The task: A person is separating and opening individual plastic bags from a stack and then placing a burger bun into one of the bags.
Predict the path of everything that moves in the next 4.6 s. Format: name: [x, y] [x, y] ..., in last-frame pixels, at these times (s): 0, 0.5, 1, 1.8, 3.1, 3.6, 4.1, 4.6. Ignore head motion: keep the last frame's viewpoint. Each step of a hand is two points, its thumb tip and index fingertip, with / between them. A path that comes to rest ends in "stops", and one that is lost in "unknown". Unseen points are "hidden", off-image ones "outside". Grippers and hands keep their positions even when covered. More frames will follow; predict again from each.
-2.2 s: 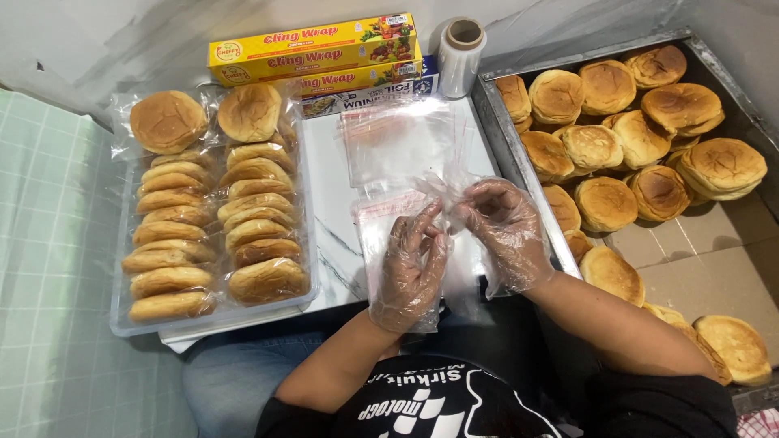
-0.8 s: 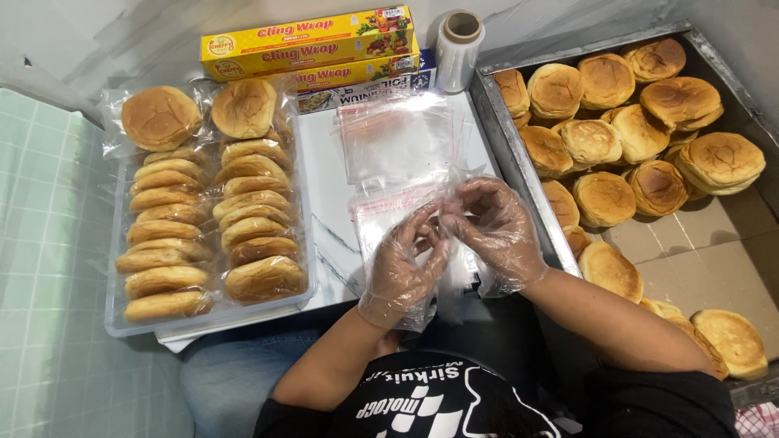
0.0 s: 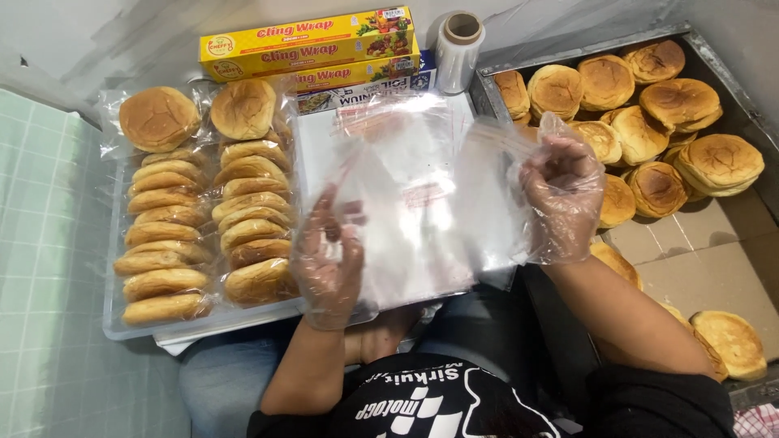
stack of clear plastic bags: [411, 246] [411, 246] [411, 246] [411, 246] [411, 244] [412, 242] [406, 246] [407, 291]
clear plastic bag: [493, 195] [449, 225] [455, 228] [415, 236] [412, 239] hidden hidden hidden
left hand: [357, 229]/[334, 180] [438, 252]/[438, 211] [450, 253]/[452, 214] [393, 236]/[342, 192] [386, 246]/[359, 204] [385, 248]/[353, 201] [385, 244]/[336, 201] [379, 268]/[358, 252]
right hand: [513, 169]/[541, 145] [458, 212]/[475, 179] [454, 211]/[464, 179] [474, 206]/[473, 160] [431, 230]/[439, 175] [433, 215]/[449, 177] [430, 243]/[429, 221] [447, 163]/[424, 185]

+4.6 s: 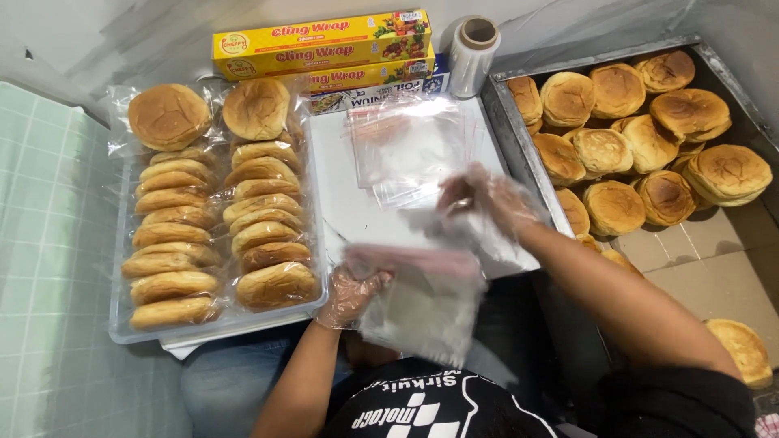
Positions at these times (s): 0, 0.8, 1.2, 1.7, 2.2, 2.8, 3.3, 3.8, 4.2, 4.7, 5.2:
stack of clear plastic bags: [416, 299] [425, 311] [427, 307] [422, 304] [423, 304] [424, 305] [415, 207] [410, 160] [413, 171] stops
stack of clear plastic bags: [410, 146] [403, 145] [402, 146] [400, 146] [400, 146] [400, 146] [404, 124] [404, 124] [407, 118] [409, 119] hidden
left hand: [388, 275]/[366, 258] [403, 298]/[398, 285] [402, 297]/[396, 288] [402, 293]/[394, 287] [404, 291]/[393, 287] [404, 291]/[395, 286] [378, 204]/[364, 189] [381, 148]/[356, 130] [391, 162]/[353, 139] [394, 166]/[361, 149] [396, 170]/[365, 151]
right hand: [463, 173]/[436, 193] [429, 180]/[428, 171] [435, 152]/[431, 146] [431, 154]/[428, 143] [439, 153]/[436, 144] [414, 191]/[419, 169] [466, 118]/[473, 117] [458, 125]/[471, 120] [440, 145]/[459, 134] [429, 149]/[453, 131] [420, 157]/[432, 140]

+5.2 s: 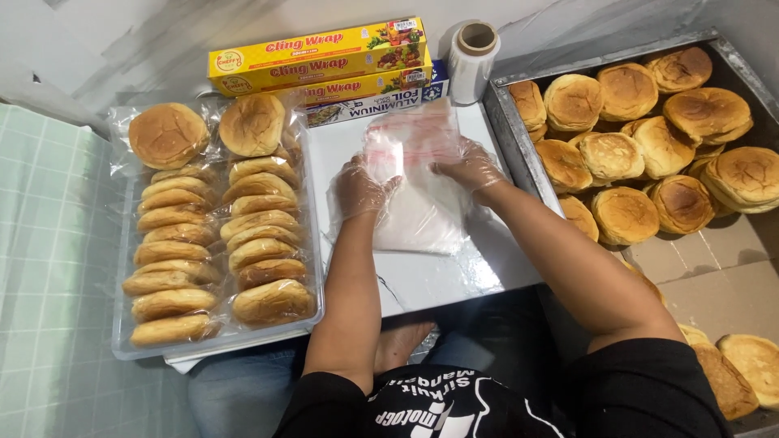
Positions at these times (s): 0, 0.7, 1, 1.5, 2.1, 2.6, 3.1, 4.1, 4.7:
stack of clear plastic bags: [416, 183] [414, 134] [409, 135] [408, 133] [417, 140] [418, 144] [432, 164] [428, 159] [424, 149]
left hand: [398, 180]/[367, 161] [379, 144]/[355, 133] [385, 144]/[358, 138] [401, 141]/[355, 123] [403, 145]/[359, 130] [404, 156]/[360, 130] [410, 159]/[385, 132] [394, 154]/[392, 146] [405, 153]/[379, 132]
right hand: [422, 167]/[435, 149] [436, 137]/[464, 110] [437, 138]/[461, 112] [455, 132]/[471, 119] [432, 150]/[450, 122] [426, 151]/[432, 127] [467, 128]/[516, 76] [471, 150]/[472, 126] [481, 116]/[481, 112]

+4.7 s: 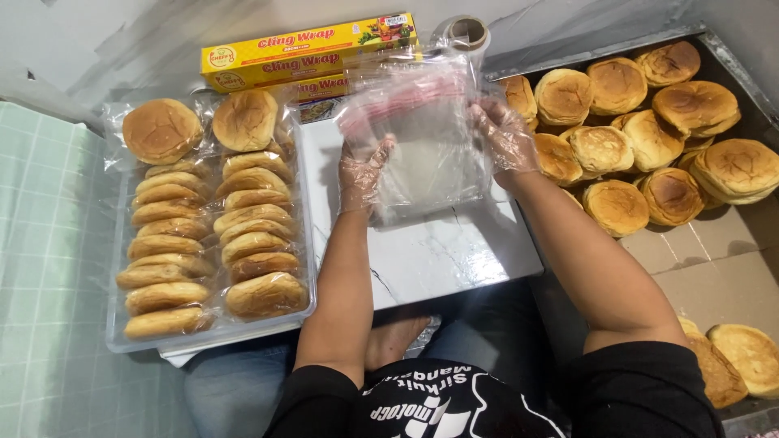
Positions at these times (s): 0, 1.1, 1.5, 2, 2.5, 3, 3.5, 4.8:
stack of clear plastic bags: [416, 144] [408, 169] [404, 163] [397, 168] stops
left hand: [398, 147]/[372, 128] [382, 156]/[333, 126] [421, 171]/[396, 139] [399, 244]/[379, 214] stops
right hand: [471, 110]/[472, 106] [436, 150]/[466, 105] [424, 208]/[424, 196] [431, 208]/[415, 194] [431, 203]/[414, 192] [432, 202]/[428, 196] [432, 200]/[427, 193] [429, 183]/[427, 181]

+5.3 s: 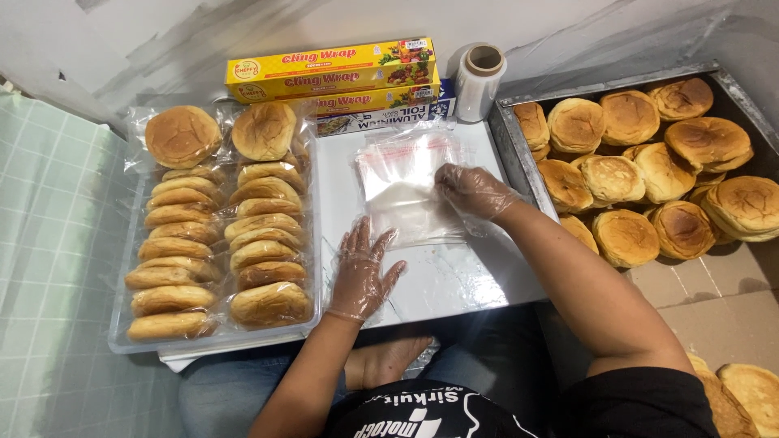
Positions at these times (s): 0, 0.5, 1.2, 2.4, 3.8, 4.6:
clear plastic bag: [436, 189] [512, 131] [463, 235] [497, 230] [501, 232] [490, 233]
left hand: [405, 262]/[392, 228] [408, 260]/[391, 227] [369, 224]/[381, 204] [430, 188]/[434, 182] [428, 189]/[435, 180] [473, 235]/[439, 183]
right hand: [440, 191]/[434, 187] [541, 119]/[551, 101] [445, 216]/[467, 178] [488, 208]/[510, 166] [491, 207]/[522, 164] [507, 194]/[497, 186]

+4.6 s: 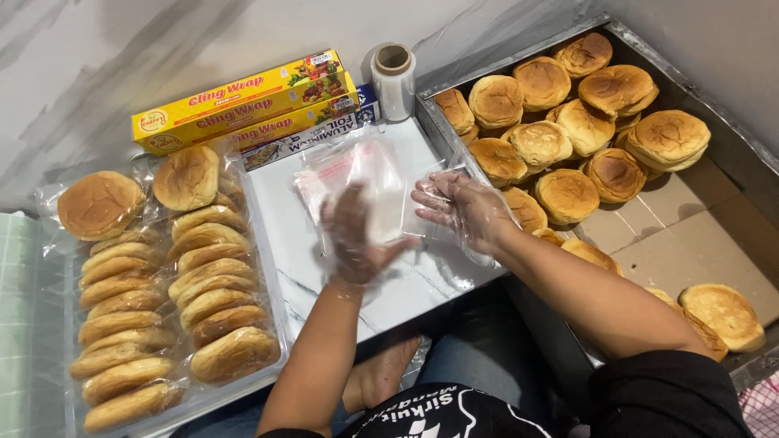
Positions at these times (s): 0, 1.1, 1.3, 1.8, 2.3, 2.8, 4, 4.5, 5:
clear plastic bag: [436, 225] [428, 246] [431, 246] [416, 239] [422, 239] [426, 240] [422, 245] [411, 234] [389, 199]
left hand: [416, 232]/[367, 191] [417, 248]/[420, 237] [422, 251]/[424, 240] [417, 234]/[417, 226] [414, 255]/[405, 223] [453, 256]/[452, 247] [454, 277]/[469, 266] [408, 225]/[416, 205] [377, 219]/[376, 200]
right hand: [441, 184]/[432, 178] [401, 250]/[395, 214] [410, 241]/[398, 216] [409, 255]/[396, 219] [391, 262]/[378, 201] [402, 251]/[395, 200] [405, 248]/[386, 207] [406, 258]/[403, 231] [630, 191]/[641, 192]

